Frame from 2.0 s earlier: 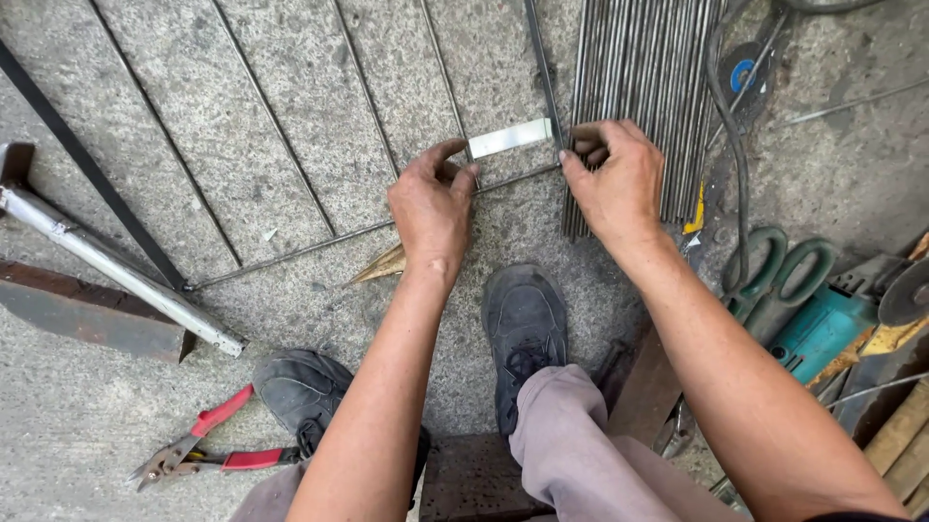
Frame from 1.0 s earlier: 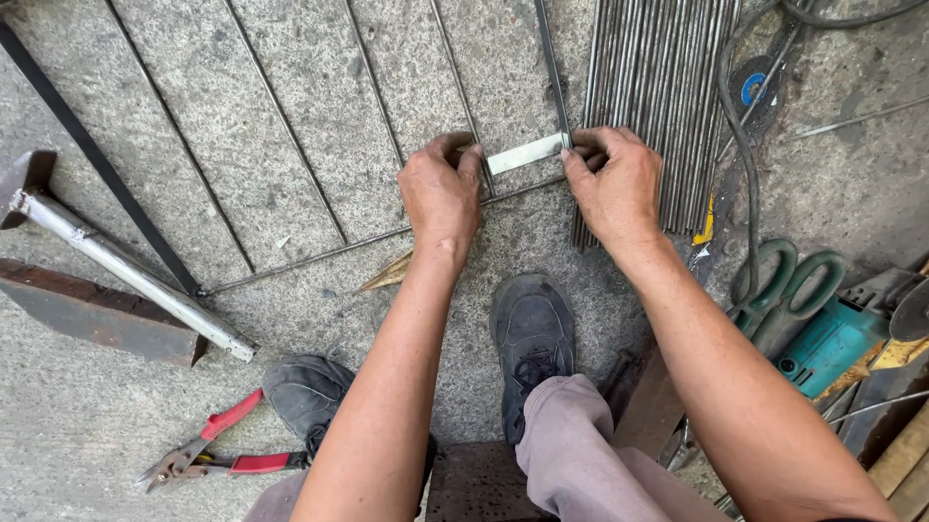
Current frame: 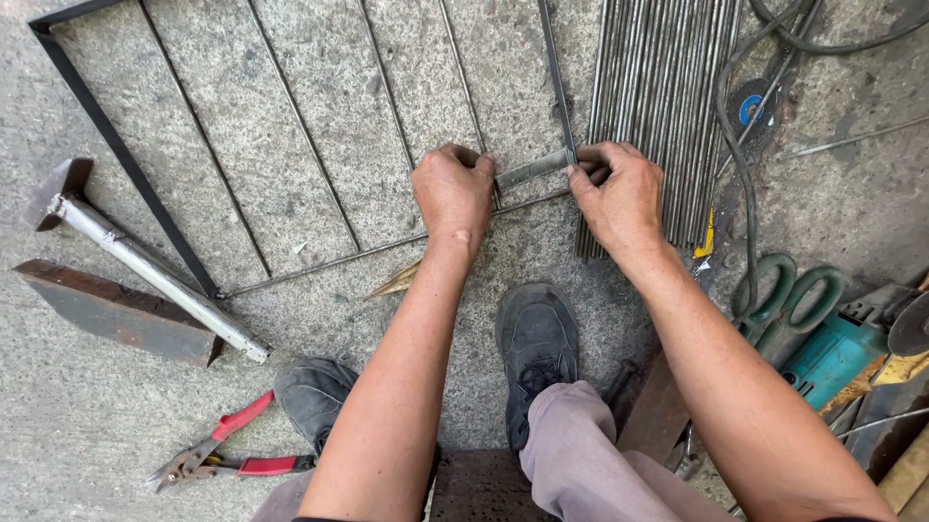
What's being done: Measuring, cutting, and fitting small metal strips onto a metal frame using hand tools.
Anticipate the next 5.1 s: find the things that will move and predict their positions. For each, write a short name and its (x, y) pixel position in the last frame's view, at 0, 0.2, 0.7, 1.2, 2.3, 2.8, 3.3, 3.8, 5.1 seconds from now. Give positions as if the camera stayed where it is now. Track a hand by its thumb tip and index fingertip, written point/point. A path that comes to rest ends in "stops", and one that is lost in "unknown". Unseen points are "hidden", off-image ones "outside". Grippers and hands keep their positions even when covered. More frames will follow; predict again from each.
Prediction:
small bent metal strip: (533, 170) (534, 168) (529, 171) (533, 172) (487, 183) (471, 195) (472, 190) (471, 188) (463, 187)
left hand: (486, 164)/(480, 165) (490, 161)/(484, 163) (488, 178)/(482, 176) (438, 173)/(437, 174) (447, 206)/(445, 212) (412, 188)/(411, 207) (429, 170)/(422, 180) (425, 171)/(420, 179) (360, 154)/(358, 161)
right hand: (573, 175)/(579, 161) (572, 176)/(580, 158) (573, 190)/(577, 165) (592, 168)/(597, 151) (535, 190)/(534, 182) (510, 193)/(514, 192) (511, 191)/(515, 192) (513, 192)/(516, 193) (505, 193)/(504, 192)

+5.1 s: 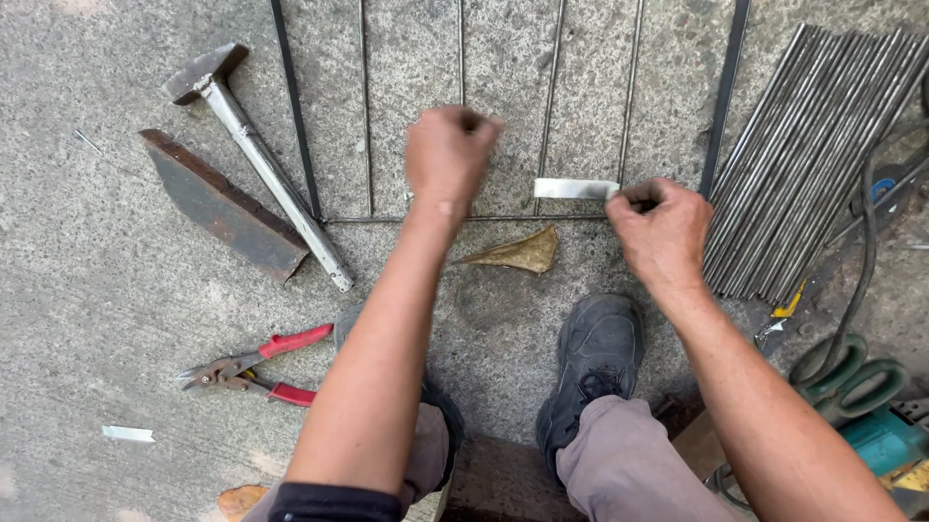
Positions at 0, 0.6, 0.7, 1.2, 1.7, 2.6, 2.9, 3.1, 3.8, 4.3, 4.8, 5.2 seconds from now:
small bent metal strip: (575, 188) (504, 192) (505, 190) (446, 193) (426, 196) (427, 199) (413, 190) (381, 188) (370, 235) (495, 293) (512, 292) (543, 289)
left hand: (495, 127)/(486, 134) (380, 129)/(370, 132) (365, 129)/(356, 132) (359, 125)/(349, 133) (375, 130)/(358, 140) (373, 130)/(367, 142) (346, 96)/(328, 117) (265, 59)/(248, 63) (301, 104)/(290, 109) (467, 154)/(450, 157) (538, 141)/(511, 146) (509, 92)/(501, 102)
right hand: (618, 206)/(616, 204) (544, 202)/(547, 205) (546, 203)/(549, 205) (491, 203)/(493, 210) (465, 202)/(469, 209) (465, 206)/(472, 212) (454, 203)/(459, 212) (424, 198)/(428, 209) (417, 251)/(427, 258) (531, 308)/(545, 308) (553, 305)/(560, 296) (545, 288)/(561, 279)

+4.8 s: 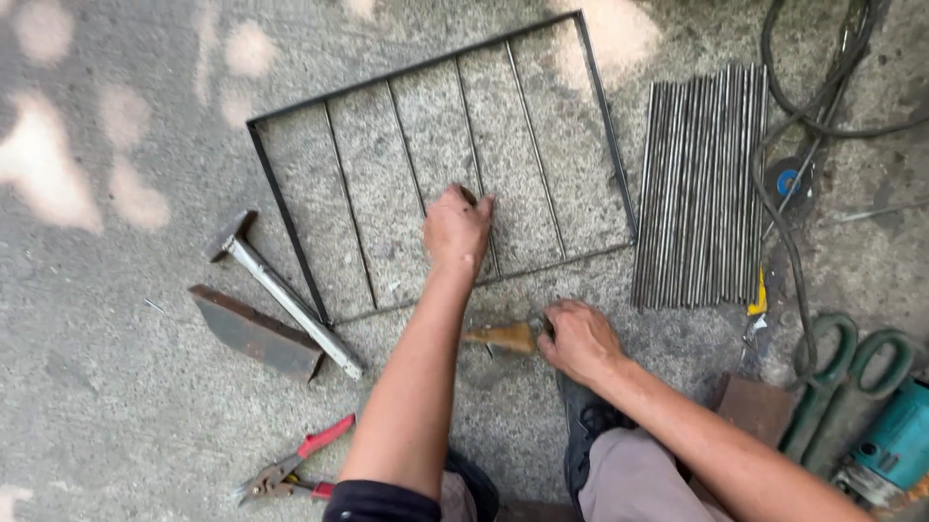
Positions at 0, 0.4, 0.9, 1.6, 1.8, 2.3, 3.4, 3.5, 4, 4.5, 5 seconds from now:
small bent metal strip: (511, 335) (530, 321) hidden hidden hidden hidden (553, 323) (556, 326) (614, 328) (593, 331) (559, 302)
black and orange tape measure: outside outside outside outside outside outside outside outside outside (429, 492) (502, 372)
thin steel rod: (536, 149) (536, 149) (536, 149) (536, 149) (536, 149) (525, 158) (569, 155) stops
thin steel rod: (476, 164) (476, 164) (463, 171) (469, 167) (503, 173) stops
left hand: (488, 206)/(472, 215) (458, 179)/(456, 187) (448, 84)/(438, 87) (443, 83)/(438, 85) (470, 78)/(468, 80) (504, 66)/(497, 66) (278, 408)/(263, 413) (276, 413)/(260, 422) outside unknown
right hand: (547, 337)/(553, 330) (529, 318)/(545, 311) (489, 287)/(500, 282) (491, 283)/(504, 280) (528, 269)/(541, 270) (554, 269)/(561, 269) (587, 341)/(588, 340) (591, 340)/(590, 340) (637, 353)/(624, 340) (615, 368)/(603, 342) (548, 353)/(563, 338)

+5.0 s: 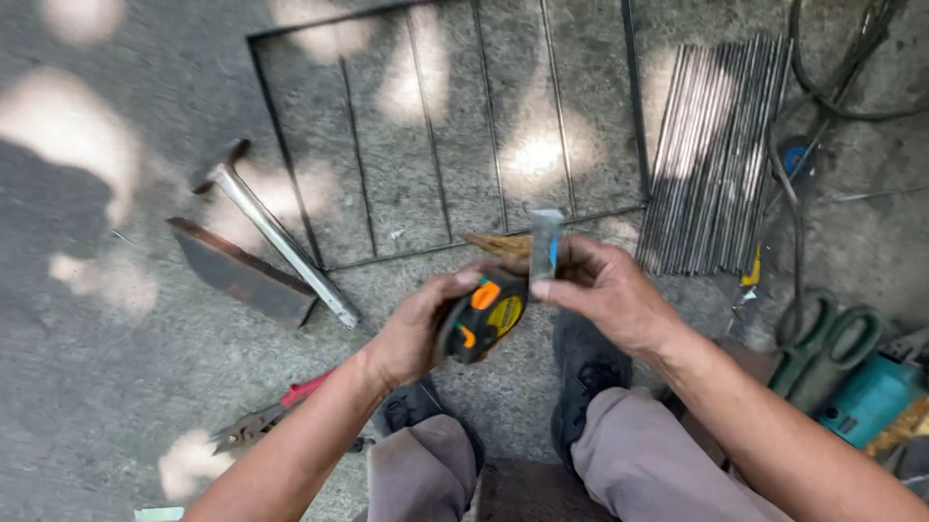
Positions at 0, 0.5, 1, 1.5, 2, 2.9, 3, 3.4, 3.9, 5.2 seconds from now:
small bent metal strip: (546, 249) (563, 233) (513, 199) (555, 198) (629, 150) (615, 148) (616, 150) (609, 154) (592, 153) (610, 161)
black and orange tape measure: (485, 315) (499, 270) (507, 262) (503, 266) (497, 297) (495, 304) (496, 306) (497, 320) (515, 331) (526, 340)
left hand: (463, 270)/(508, 259) (490, 303)/(469, 234) (513, 241)/(519, 216) (535, 295)/(519, 233) (523, 276)/(519, 254) (519, 281)/(513, 266) (519, 282)/(513, 267) (517, 283)/(513, 272) (513, 288)/(526, 285) (517, 294)/(533, 296)
right hand: (531, 299)/(547, 286) (555, 266)/(559, 258) (550, 246)/(565, 231) (585, 241)/(611, 227) (616, 191)/(632, 189) (623, 169)/(612, 139) (621, 167)/(609, 142) (607, 169)/(601, 149) (587, 177)/(575, 153) (601, 179)/(597, 135)

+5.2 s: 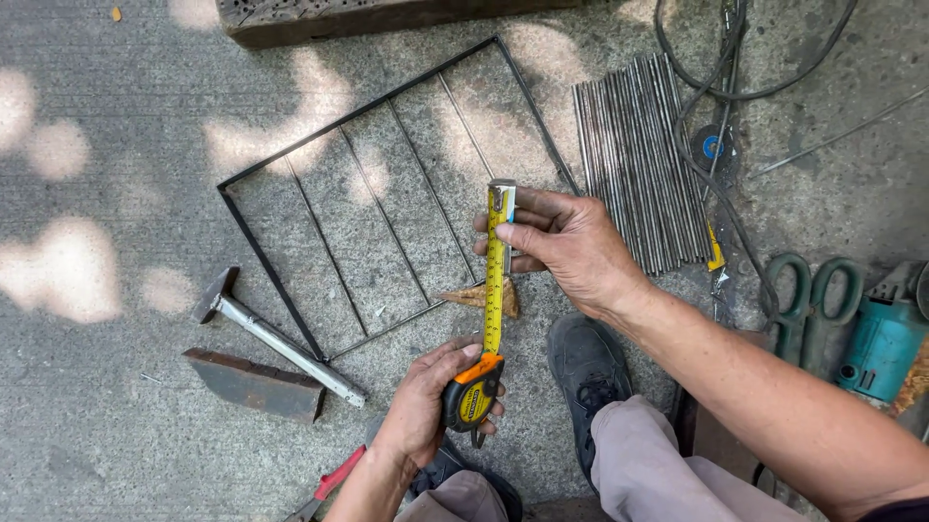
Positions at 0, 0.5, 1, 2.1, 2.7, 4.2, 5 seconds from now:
small bent metal strip: (507, 220) (477, 294) hidden (402, 308) (398, 307) (436, 357) (436, 356)
black and orange tape measure: (473, 393) (450, 313) outside hidden hidden hidden hidden
left hand: (470, 350)/(490, 346) (425, 299)/(424, 268) (438, 337)/(451, 315) (393, 315)/(390, 297) (362, 310)/(354, 292) (438, 357)/(418, 377) (436, 357)/(423, 370)
right hand: (502, 237)/(491, 202) (456, 349)/(464, 300) outside (469, 358)/(421, 305) (449, 346)/(425, 305) (475, 386)/(439, 354) (471, 391)/(438, 360)

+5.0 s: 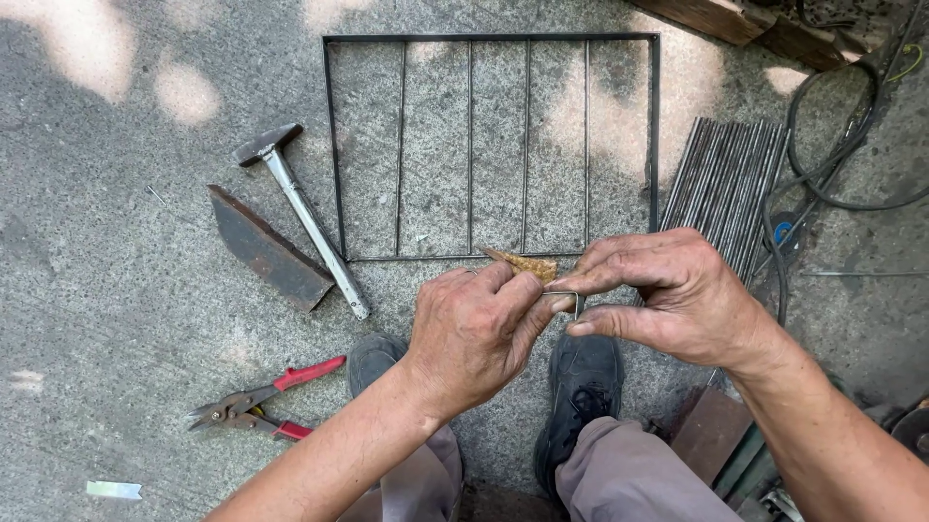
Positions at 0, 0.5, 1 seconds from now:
small bent metal strip: (559, 293) (530, 257) (507, 233)
left hand: (562, 293)/(533, 303) (543, 260)/(503, 266) (471, 250)/(491, 261)
right hand: (582, 340)/(567, 297) (580, 330)/(564, 234) (527, 264)/(513, 198)

